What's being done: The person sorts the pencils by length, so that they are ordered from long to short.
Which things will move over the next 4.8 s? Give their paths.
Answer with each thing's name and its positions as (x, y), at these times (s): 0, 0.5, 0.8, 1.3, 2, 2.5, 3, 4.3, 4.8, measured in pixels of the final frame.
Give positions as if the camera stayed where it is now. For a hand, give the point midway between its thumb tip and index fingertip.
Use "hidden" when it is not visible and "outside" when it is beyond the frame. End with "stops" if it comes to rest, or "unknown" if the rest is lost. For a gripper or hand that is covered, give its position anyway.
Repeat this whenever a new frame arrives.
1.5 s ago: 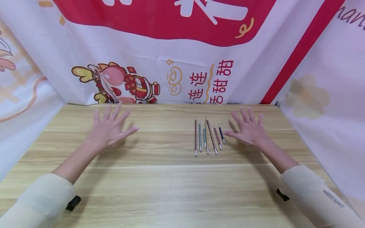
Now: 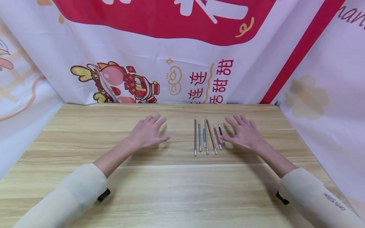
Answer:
long red striped pencil: (196, 136) (196, 136) (196, 136) (196, 136) (196, 136) (193, 134) (190, 132) (178, 131) (172, 130)
left hand: (165, 127) (176, 132) (182, 135) (189, 138) (193, 140) (190, 138) (185, 136) (175, 135) (169, 134)
right hand: (221, 126) (219, 127) (220, 128) (219, 133) (216, 139) (215, 141) (213, 141) (209, 147) (209, 148)

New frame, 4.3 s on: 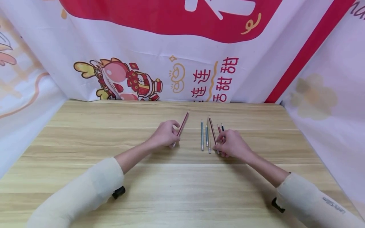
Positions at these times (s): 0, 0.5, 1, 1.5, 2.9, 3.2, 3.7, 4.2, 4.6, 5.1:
long red striped pencil: (181, 129) (175, 128) (169, 128) (162, 126) (150, 128) (147, 128) (143, 128) (139, 130) (137, 130) (133, 133)
long red striped pencil: (214, 134) (213, 134) (214, 134) (215, 134) (215, 129) (214, 128) (209, 127) (206, 126) (202, 125) (196, 126)
left hand: (177, 134) (171, 133) (165, 133) (158, 132) (146, 135) (143, 135) (140, 135) (137, 136) (135, 137) (132, 138)
right hand: (211, 146) (212, 148) (213, 147) (213, 146) (215, 140) (212, 140) (209, 139) (206, 138) (201, 138) (196, 139)

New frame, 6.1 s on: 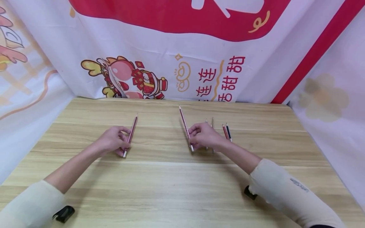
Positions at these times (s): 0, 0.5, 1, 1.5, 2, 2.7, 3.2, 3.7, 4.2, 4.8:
long red striped pencil: (186, 129) (184, 129) (183, 128) (180, 129) (177, 128) (170, 128) (168, 127) (166, 128) (162, 129) (159, 131)
left hand: (129, 140) (128, 141) (128, 139) (129, 133) stops
right hand: (186, 138) (184, 138) (182, 137) (179, 136) (176, 135) (168, 133) (167, 133) (164, 134) (161, 134) (157, 136)

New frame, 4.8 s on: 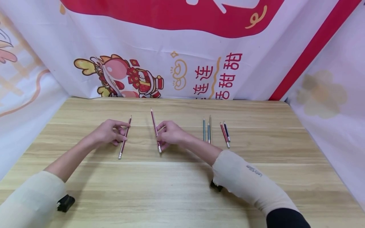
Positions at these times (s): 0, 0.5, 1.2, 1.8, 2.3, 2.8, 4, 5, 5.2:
long red striped pencil: (156, 130) (153, 131) (148, 133) (143, 134) (141, 134) (139, 134) (138, 135) stops
right hand: (154, 135) (150, 135) (146, 135) (140, 137) (138, 136) (137, 135) (133, 136) stops

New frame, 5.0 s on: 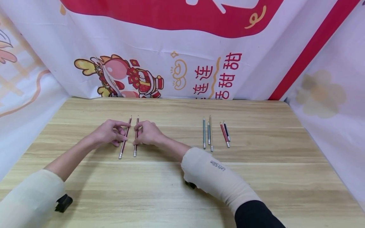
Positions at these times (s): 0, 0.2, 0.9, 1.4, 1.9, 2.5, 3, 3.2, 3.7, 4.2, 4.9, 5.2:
left hand: (126, 132) (126, 132) (126, 132) (127, 130) (136, 127) (151, 126) (158, 128) (161, 128) (172, 129) (183, 130) (198, 129) (205, 131)
right hand: (131, 136) (131, 136) (135, 134) (144, 132) (153, 131) (165, 129) (173, 129) (176, 128) (187, 126) (197, 126) (210, 126) (214, 126)

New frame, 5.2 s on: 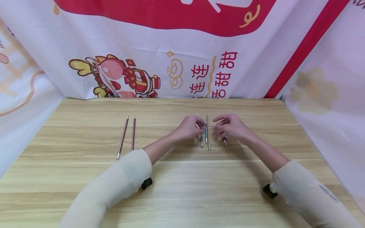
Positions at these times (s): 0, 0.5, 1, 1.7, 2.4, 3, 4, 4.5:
tan pencil: (208, 132) (208, 132) (211, 132) (214, 132) (213, 132) (214, 132) (204, 127) (195, 125)
left hand: (202, 130) (207, 130) (210, 129) (211, 130) (212, 129) (216, 128) (204, 122) (196, 120)
right hand: (211, 124) (215, 124) (218, 124) (219, 123) (220, 123) (221, 125) (216, 126) (212, 125)

